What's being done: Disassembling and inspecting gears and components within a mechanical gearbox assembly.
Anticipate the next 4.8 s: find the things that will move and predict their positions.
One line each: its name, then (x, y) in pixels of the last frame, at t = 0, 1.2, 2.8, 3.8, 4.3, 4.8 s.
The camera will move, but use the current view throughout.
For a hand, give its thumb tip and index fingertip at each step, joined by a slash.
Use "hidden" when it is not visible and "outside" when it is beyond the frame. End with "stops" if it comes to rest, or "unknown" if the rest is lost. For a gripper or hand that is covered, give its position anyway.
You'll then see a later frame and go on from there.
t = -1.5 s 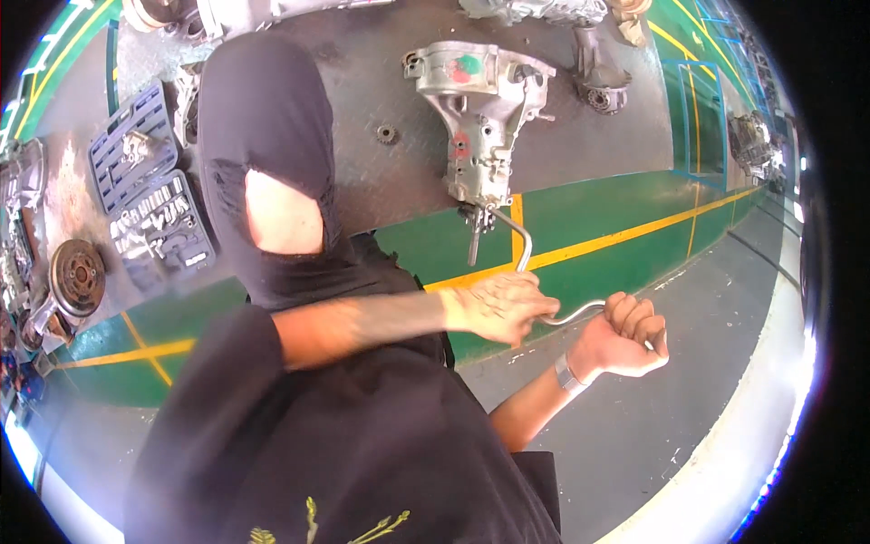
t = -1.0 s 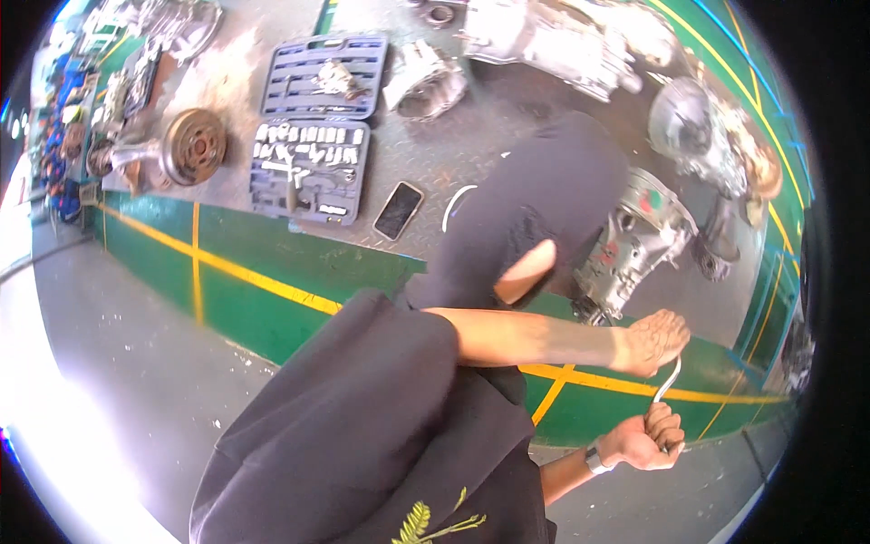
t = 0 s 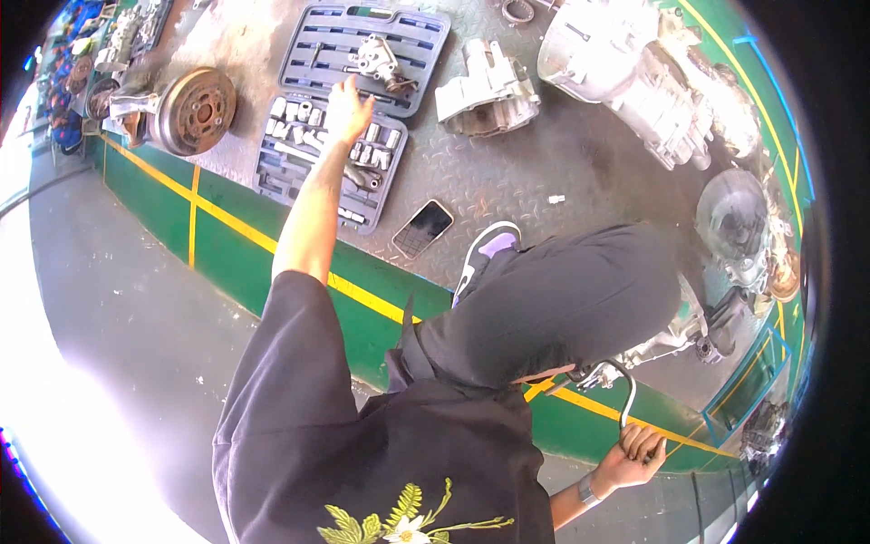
metal speed handle crank wrench: (618, 367) (609, 383) (613, 378) (612, 432) (539, 465) (542, 480)
left hand: (372, 98)/(352, 76) (347, 84)/(343, 67) (343, 67)/(336, 58) (633, 381)/(643, 379) (608, 357)/(608, 349) (614, 370)/(617, 362)
right hand: (666, 438)/(642, 458) (644, 418)/(619, 438) (616, 418)/(591, 441) (601, 467)/(575, 472) (533, 477)/(514, 483) (529, 494)/(509, 496)

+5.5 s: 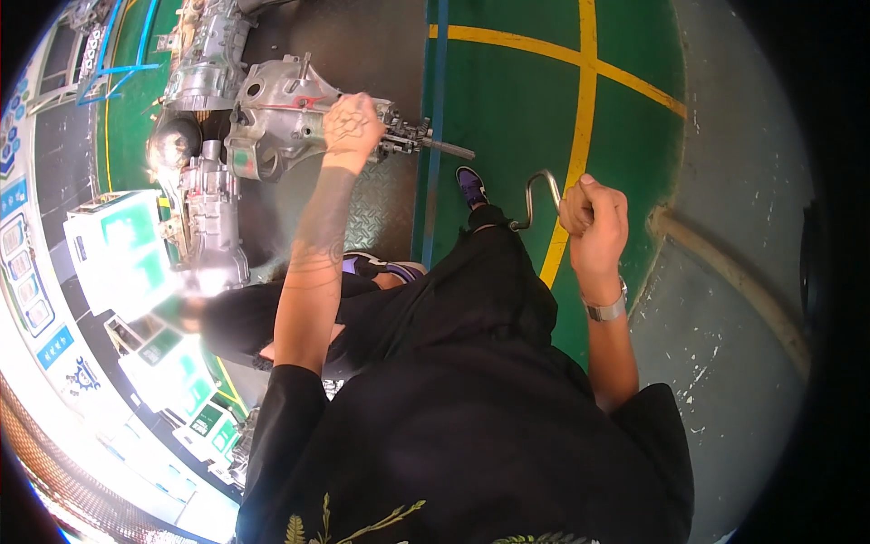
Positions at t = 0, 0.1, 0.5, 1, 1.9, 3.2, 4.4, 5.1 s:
metal speed handle crank wrench: (542, 174) (543, 176) (444, 130) (373, 36) (357, 102) (359, 109) (350, 104) (392, 76)
left hand: (375, 111)/(368, 107) (405, 93)/(393, 80) (362, 74)/(377, 53) (397, 35)/(388, 27) (423, 30)/(407, 34) (394, 45)/(388, 38) (404, 59)/(392, 52) (434, 92)/(423, 48)
right hand: (586, 175)/(595, 221) (583, 180)/(592, 227) (597, 127)/(608, 205) outside/(578, 63) outside outside outside/(299, 7) outside

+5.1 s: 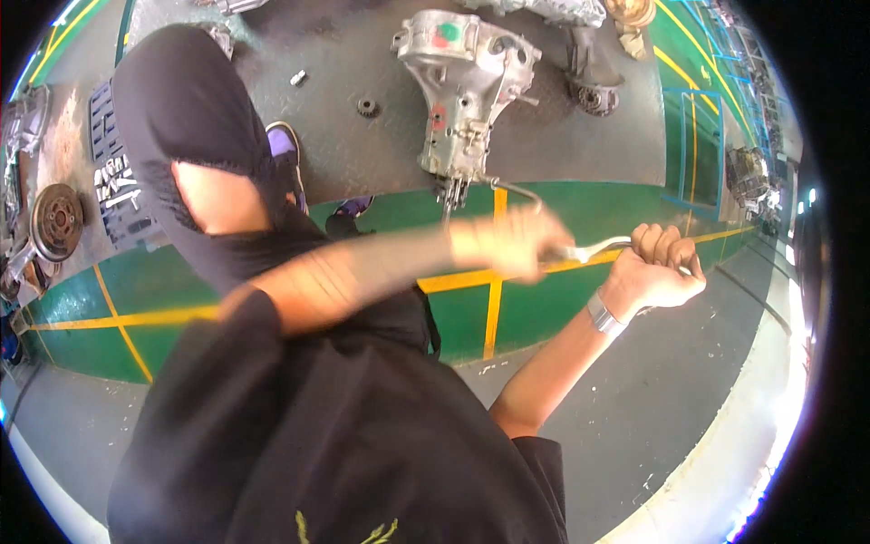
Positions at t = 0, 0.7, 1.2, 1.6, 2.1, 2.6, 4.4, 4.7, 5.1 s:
metal speed handle crank wrench: (565, 250) (588, 147) (551, 251) (517, 299) (441, 303) (397, 264) (376, 282) (401, 324) (447, 314)
steel bolt: hidden hidden hidden hidden hidden (127, 148) (416, 91) (427, 110) (430, 100)
left hand: (539, 259)/(568, 248) (569, 184)/(580, 168) (526, 262)/(532, 251) (206, 118)/(206, 106) (164, 176)/(158, 174) (115, 146)/(123, 142) (427, 98)/(416, 97) (432, 110)/(426, 106) (437, 99)/(429, 103)
right hand: (694, 250)/(674, 269) (675, 222)/(648, 245) (683, 261)/(666, 280) (663, 352)/(639, 368) (558, 278)/(551, 315) (510, 218)/(511, 260) (471, 307)/(451, 338) (476, 336)/(456, 363) (551, 390)/(513, 407)

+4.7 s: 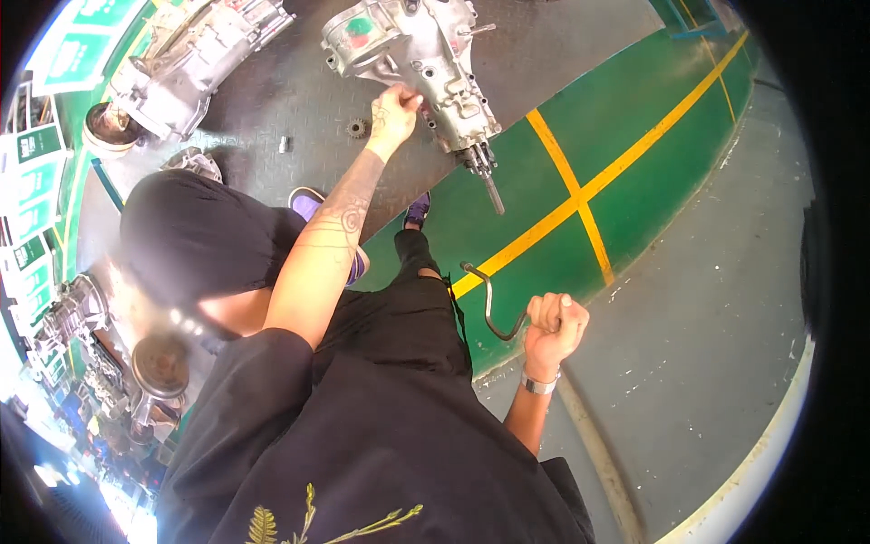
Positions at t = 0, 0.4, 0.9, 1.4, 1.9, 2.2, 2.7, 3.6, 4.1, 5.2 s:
metal speed handle crank wrench: (489, 316) (519, 296) (546, 250) (482, 111) (413, 63) (366, 85) (492, 63) (529, 80) (477, 41) (475, 12)
left hand: (416, 95)/(408, 95) (412, 83)/(408, 91) (417, 99)/(399, 100) (546, 119)/(545, 105) (476, 31)/(464, 16) (426, 45)/(421, 35) (484, 75)/(477, 71) (548, 102)/(546, 91) (460, 35)/(442, 18) (488, 8)/(484, 8)
right hand: (566, 296)/(559, 330) (652, 334)/(621, 364) (732, 298)/(686, 328) (641, 21)/(625, 83) outside/(501, 13) outside/(453, 29) (614, 22)/(622, 63) (550, 6)/(561, 39) (615, 28)/(587, 60) outside/(552, 41)

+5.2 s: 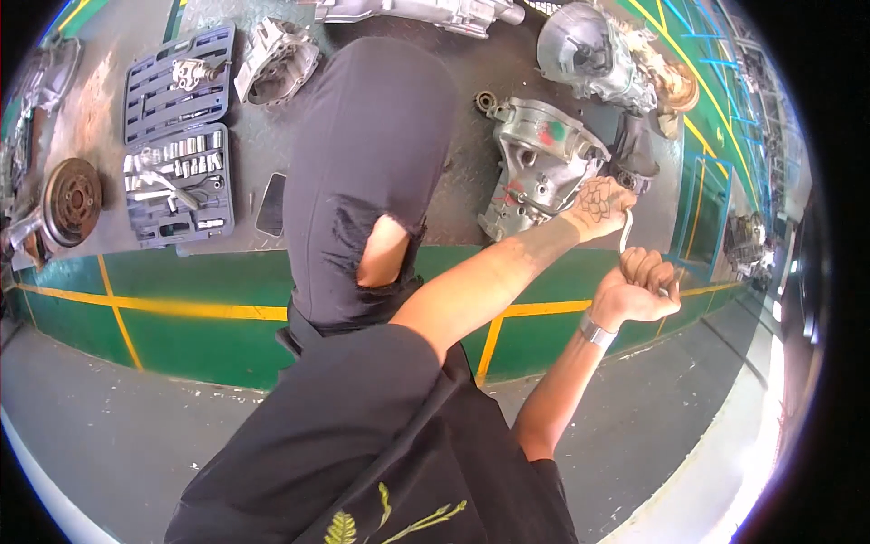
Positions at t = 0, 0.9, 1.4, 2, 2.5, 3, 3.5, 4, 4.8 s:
metal speed handle crank wrench: (627, 222) (514, 235) (518, 238) (513, 242) (508, 246) (507, 274) (514, 280) (607, 286) (555, 260)
steel bolt: hidden hidden hidden hidden (536, 211) (498, 201) (499, 194) hidden hidden
left hand: (621, 211)/(620, 210) (180, 194)/(176, 192) (226, 172)/(214, 179) (225, 175)/(217, 182) (537, 235)/(552, 180) (496, 208)/(495, 197) (497, 208)/(494, 193) (586, 287)/(598, 270) (582, 304)/(578, 303)
right hand: (677, 277)/(651, 290) (563, 251)/(550, 278) (561, 255)/(549, 281) (554, 269)/(543, 292) (518, 294)/(495, 310) (491, 321)/(474, 329) (498, 319)/(479, 325) (634, 389)/(601, 389) (671, 321)/(642, 322)

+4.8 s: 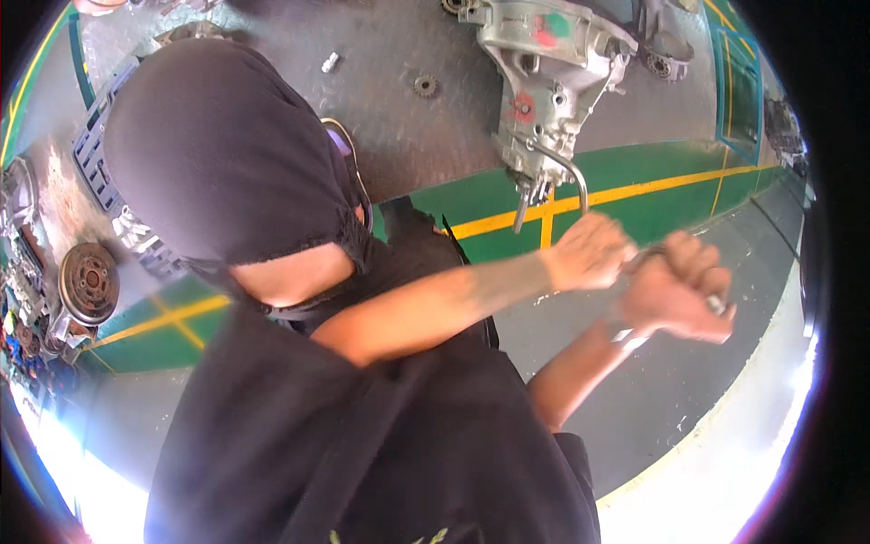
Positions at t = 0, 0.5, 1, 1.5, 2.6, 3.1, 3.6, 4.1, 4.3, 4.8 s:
metal speed handle crank wrench: (585, 201) (615, 208) (566, 323) (566, 320) (557, 290) (516, 259) (526, 237) (508, 238) (517, 247) (525, 304)
steel bolt: hidden hidden (506, 118) (480, 80) hidden hidden hidden hidden hidden hidden
steel bolt: hidden hidden hidden hidden hidden hidden (145, 162) (238, 128) (299, 114) (493, 108)
left hand: (625, 249)/(621, 250) (591, 154)/(618, 134) (505, 125)/(508, 114) (484, 70)/(484, 70) outside (204, 197)/(213, 199) (147, 155)/(138, 166) (89, 152)/(81, 154) unknown
right hand: (730, 304)/(696, 295) (673, 343)/(641, 342) (626, 403)/(595, 405) (606, 381)/(580, 388) (595, 339)/(570, 350) (604, 312)/(585, 334) (598, 280)/(583, 309) (585, 306)/(565, 330) (572, 310)/(546, 336) (549, 351)/(528, 366)

